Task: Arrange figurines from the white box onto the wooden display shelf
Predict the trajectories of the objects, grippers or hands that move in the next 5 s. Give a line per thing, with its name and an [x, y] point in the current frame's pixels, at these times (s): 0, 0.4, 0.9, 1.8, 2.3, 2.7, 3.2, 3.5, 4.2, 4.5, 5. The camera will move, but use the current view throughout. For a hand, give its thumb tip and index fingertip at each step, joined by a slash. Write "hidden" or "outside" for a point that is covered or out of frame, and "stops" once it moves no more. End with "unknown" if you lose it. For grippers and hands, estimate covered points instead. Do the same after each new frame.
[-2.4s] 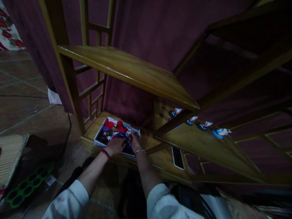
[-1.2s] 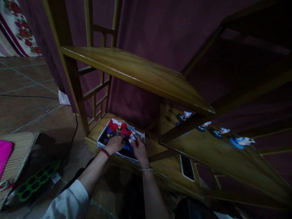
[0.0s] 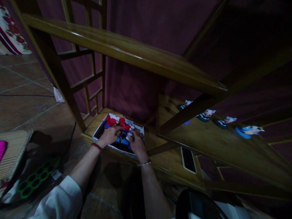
right hand: [130, 137]/[130, 130] [128, 135]/[128, 128] [129, 133]/[129, 126] [130, 133]/[130, 127] stops

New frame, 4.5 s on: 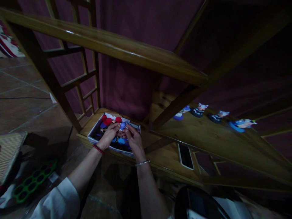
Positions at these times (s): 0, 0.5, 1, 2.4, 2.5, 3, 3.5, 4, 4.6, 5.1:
small white and purple figurine: [123, 126] [124, 128] [125, 127] [133, 128] [132, 128] [132, 128] [131, 128] stops
left hand: [123, 125]/[123, 127] [124, 128]/[125, 125] [124, 129]/[124, 124] [123, 135]/[125, 132] [123, 135]/[125, 132] [122, 132]/[123, 134] [116, 131]/[121, 129] [114, 130]/[118, 128] [113, 134]/[119, 129] [114, 128]/[116, 126]
right hand: [126, 129]/[125, 125] [125, 129]/[126, 124] [128, 127]/[128, 124] [132, 129]/[135, 123] [132, 129]/[135, 123] [131, 129]/[134, 123] [130, 129]/[133, 123] [130, 130]/[133, 123] [127, 129]/[130, 123] [127, 129]/[130, 122]

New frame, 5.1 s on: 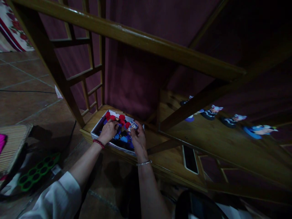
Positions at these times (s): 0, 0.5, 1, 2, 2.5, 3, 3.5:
purple round figurine base: hidden [122, 124] [125, 126] stops
left hand: [118, 126]/[119, 124] [120, 124]/[121, 123] [126, 124]/[125, 125] [127, 131]/[129, 124] stops

